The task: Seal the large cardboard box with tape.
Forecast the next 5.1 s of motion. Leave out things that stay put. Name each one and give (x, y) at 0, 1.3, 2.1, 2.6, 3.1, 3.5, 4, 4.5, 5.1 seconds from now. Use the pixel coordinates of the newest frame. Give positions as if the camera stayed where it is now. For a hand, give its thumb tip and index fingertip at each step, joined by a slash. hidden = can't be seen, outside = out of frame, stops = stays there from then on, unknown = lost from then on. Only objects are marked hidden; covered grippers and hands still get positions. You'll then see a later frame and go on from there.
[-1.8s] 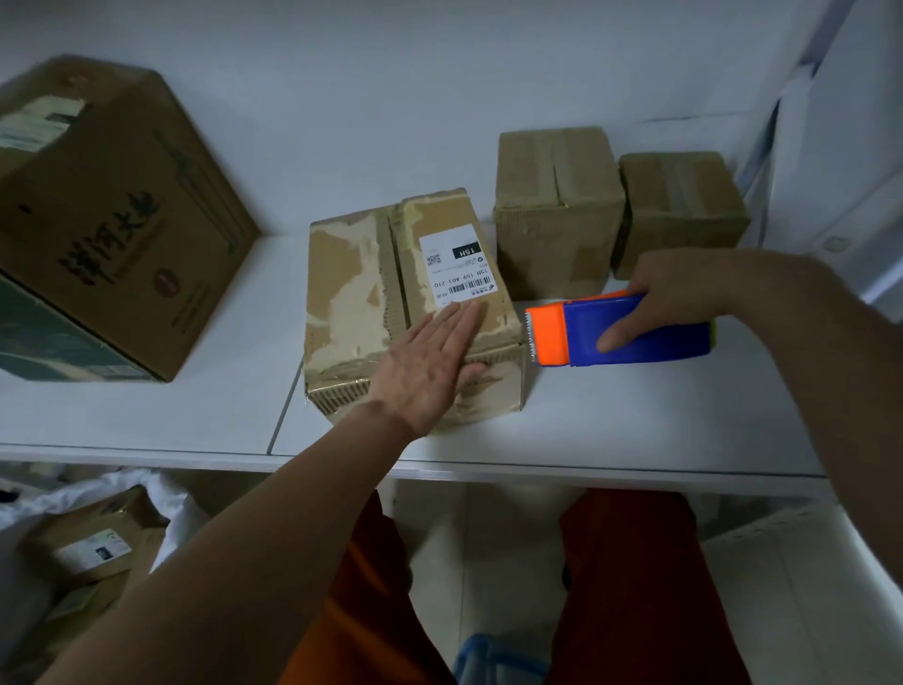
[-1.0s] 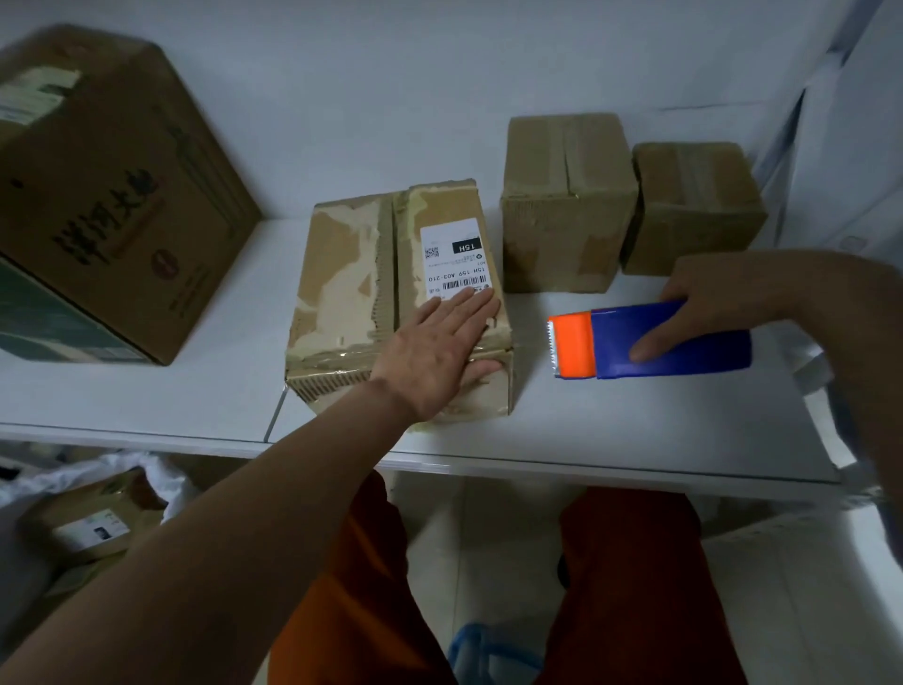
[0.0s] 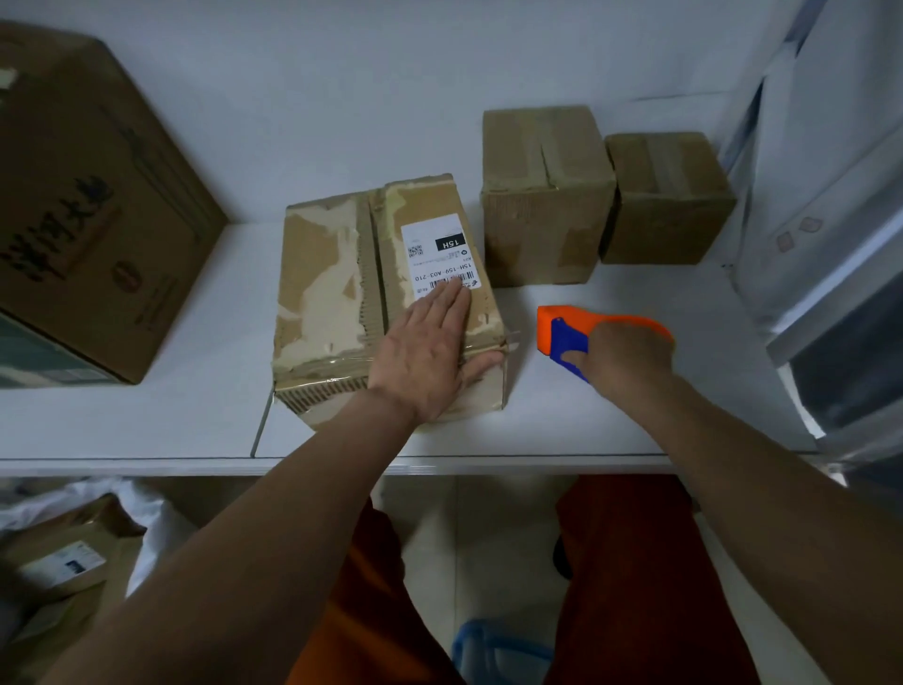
torn cardboard box with white shipping label: (388, 299) (378, 294) (381, 302) (382, 310) (383, 306) (381, 299) (379, 291) (378, 295) (354, 319)
orange and blue tape dispenser: (604, 339) (590, 364) stops
left hand: (499, 349)/(464, 279) (469, 364)/(415, 264) (452, 361)/(425, 289) (341, 397)/(303, 345) (358, 369)/(354, 321) (367, 375)/(350, 325) (314, 335)/(301, 293) (290, 319)/(295, 297) (389, 392)/(364, 310)
right hand: (567, 347)/(602, 364) (464, 295)/(478, 267) (400, 318)/(407, 276) (380, 365)/(405, 302) (345, 373)/(358, 306) (412, 361)/(388, 318) (434, 297)/(435, 268) (451, 291)/(445, 265) (426, 303)/(432, 272)

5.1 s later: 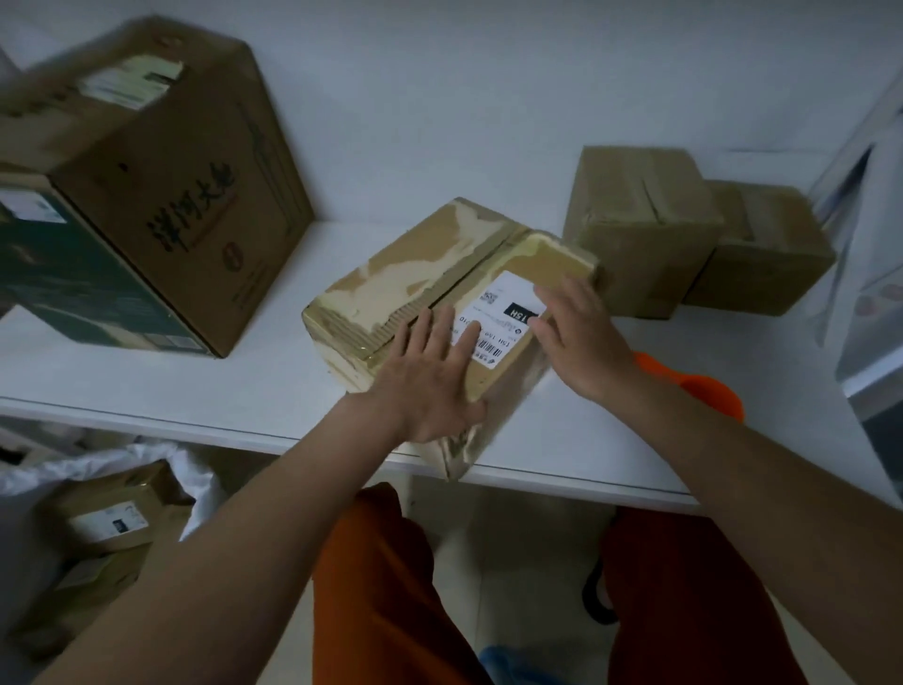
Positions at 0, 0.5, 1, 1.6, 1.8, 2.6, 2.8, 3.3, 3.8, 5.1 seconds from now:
torn cardboard box with white shipping label: (451, 325) (443, 328) (458, 329) (474, 342) (481, 340) (483, 344) (482, 344) (485, 358) stops
orange and blue tape dispenser: (691, 391) (691, 391) (691, 391) (691, 391) (691, 391) (675, 400) (671, 370) (672, 331) (591, 397) (466, 411)
left hand: (493, 398)/(475, 317) (379, 384)/(411, 322) (575, 375)/(539, 335) (454, 451)/(487, 372) (478, 439)/(485, 346) (588, 405)/(593, 350) (585, 409)/(589, 354) (522, 303)/(599, 254) (513, 330)/(536, 355) (339, 394)/(355, 392)
right hand: (534, 318)/(538, 289) (515, 349)/(524, 332) (577, 335)/(566, 293) (554, 344)/(548, 315) (551, 361)/(553, 329) (651, 419)/(672, 422) (658, 396)/(671, 400) (679, 372)/(720, 384) (625, 437)/(602, 408) (424, 406)/(484, 398)

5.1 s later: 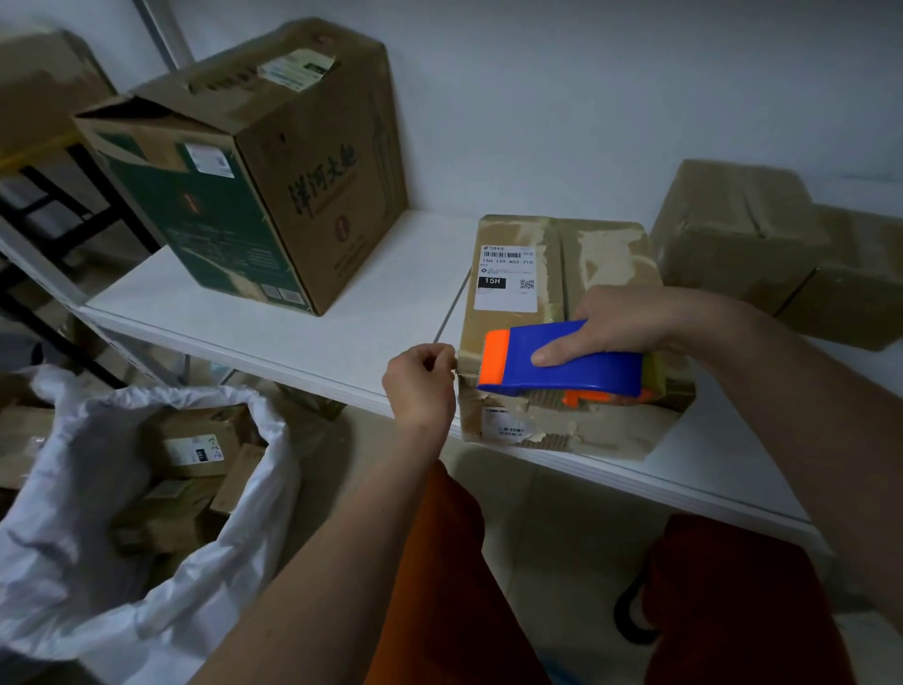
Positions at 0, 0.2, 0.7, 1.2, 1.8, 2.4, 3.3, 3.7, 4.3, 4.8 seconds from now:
orange and blue tape dispenser: (569, 363) (567, 361) (571, 360) (596, 366) (635, 367) (708, 372) (793, 381) (824, 391) (861, 401) (875, 406)
left hand: (438, 347)/(449, 350) (439, 349)/(448, 351) (476, 365)/(480, 342) (472, 375)/(476, 340) (526, 431)/(516, 354) (560, 429)/(540, 346) (623, 436)/(608, 347) (621, 462)/(622, 363) (690, 388)/(684, 335) (690, 391)/(672, 324)
right hand: (527, 357)/(579, 360) (527, 355)/(576, 360) (524, 346)/(581, 356) (558, 362)/(614, 369) (581, 351)/(638, 363) (646, 353)/(709, 366) (735, 362)/(797, 383) (779, 374)/(843, 394) (817, 374)/(853, 408) (818, 394)/(899, 411)

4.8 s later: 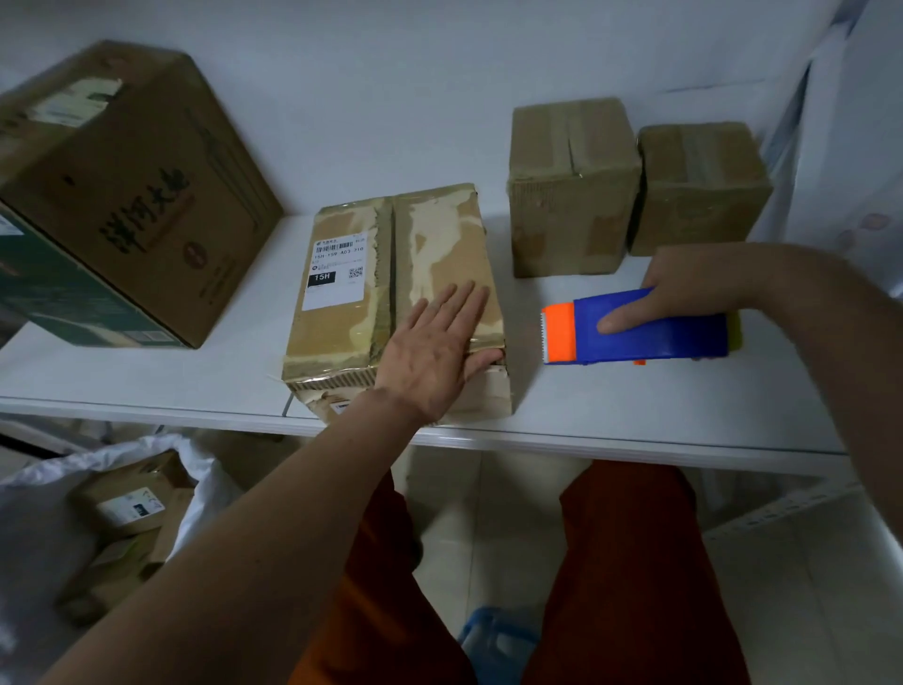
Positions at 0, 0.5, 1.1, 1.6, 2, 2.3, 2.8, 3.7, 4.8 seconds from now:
torn cardboard box with white shipping label: (398, 304) (395, 302) (396, 304) (392, 300) (388, 293) (382, 300) (381, 298) (367, 308) (377, 303)
orange and blue tape dispenser: (639, 326) (640, 347) (614, 354) (610, 378) stops
left hand: (496, 349)/(480, 284) (500, 353)/(471, 282) (501, 357)/(466, 289) (484, 360)/(477, 279) (489, 351)/(473, 270) (477, 375)/(447, 269) (427, 356)/(404, 292) (314, 339)/(321, 315) (387, 357)/(386, 301)
right hand: (594, 326)/(667, 325) (609, 340)/(658, 347) (598, 348)/(623, 354) (486, 333)/(507, 301) (497, 291)/(474, 293) (468, 288)/(493, 258) (404, 317)/(428, 278) (367, 364)/(386, 296) (390, 349)/(407, 308)

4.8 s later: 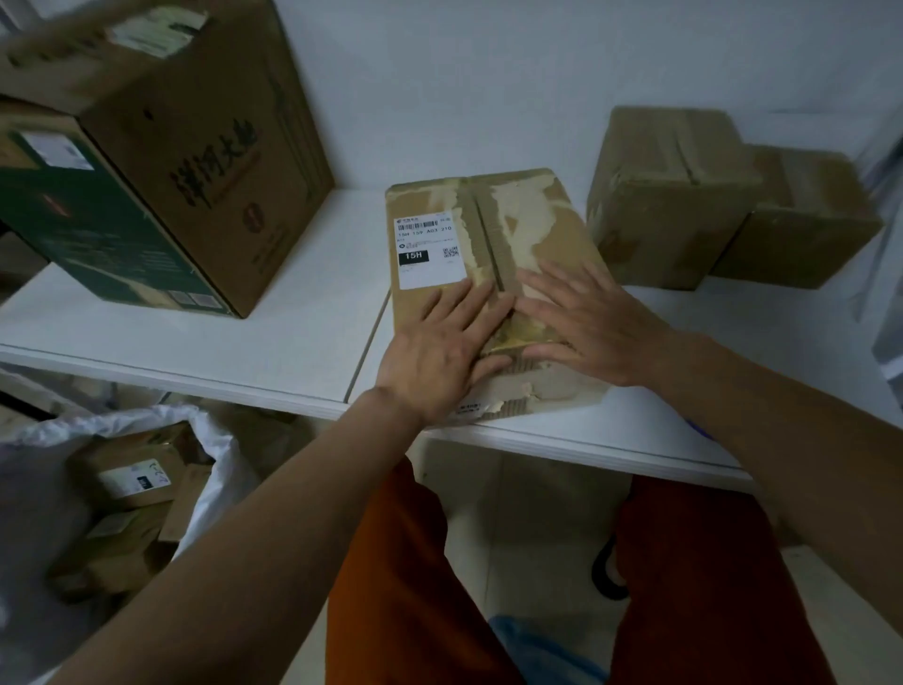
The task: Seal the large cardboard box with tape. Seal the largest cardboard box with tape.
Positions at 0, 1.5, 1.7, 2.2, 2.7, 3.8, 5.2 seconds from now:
torn cardboard box with white shipping label: (497, 294) (583, 165) (747, 41) outside outside outside hidden
left hand: (508, 354)/(502, 293) (435, 228)/(417, 197) (529, 123)/(508, 101) outside (836, 110)/(746, 15) (768, 69)/outside (94, 222)/(37, 168)
right hand: (520, 346)/(515, 303) (638, 213)/(633, 194) (787, 124)/(767, 105) outside (812, 113)/(835, 63) outside (159, 194)/(151, 131)

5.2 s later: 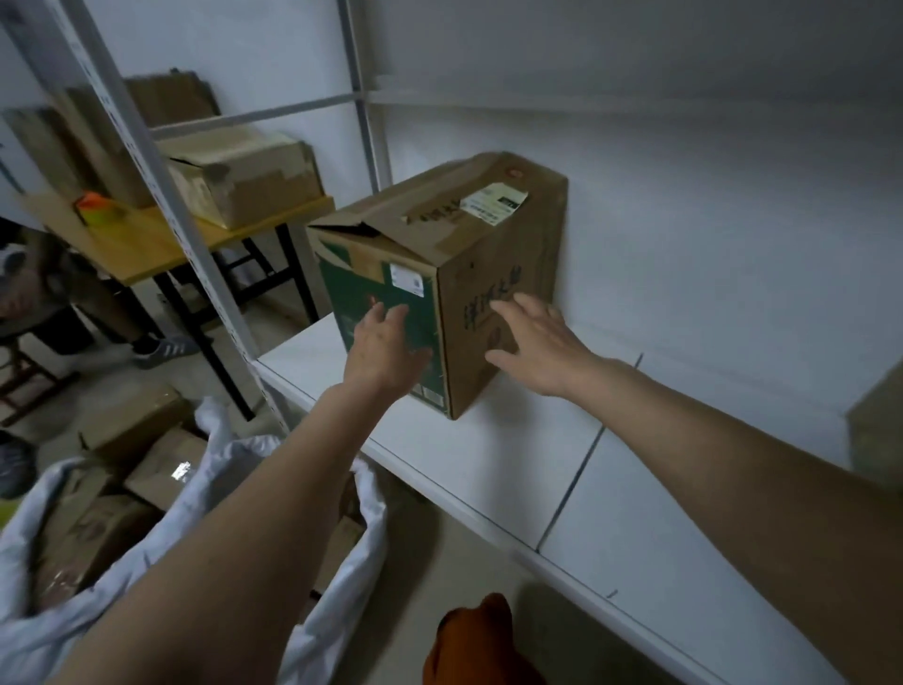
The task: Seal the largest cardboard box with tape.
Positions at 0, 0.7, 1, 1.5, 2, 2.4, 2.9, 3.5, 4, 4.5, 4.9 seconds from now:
large brown and green printed carton: (444, 280) (461, 289) (474, 306) (503, 320) (600, 377) (626, 405) (631, 406) (600, 402) (624, 402) (664, 431) (664, 431)
left hand: (425, 349)/(403, 301) (374, 262)/(362, 217) (372, 227)/(370, 231) (447, 259)/(422, 261) (654, 381)/(593, 342) (824, 486)/(765, 358) (831, 467)/(800, 358) (785, 553)/(848, 382) outside outside outside
right hand: (487, 348)/(493, 296) (431, 271)/(422, 247) (503, 285)/(490, 264) (594, 270)/(587, 258) (747, 317)/(769, 317) (868, 356)/(870, 344) (822, 389)/outside (836, 364)/(844, 318) outside outside outside

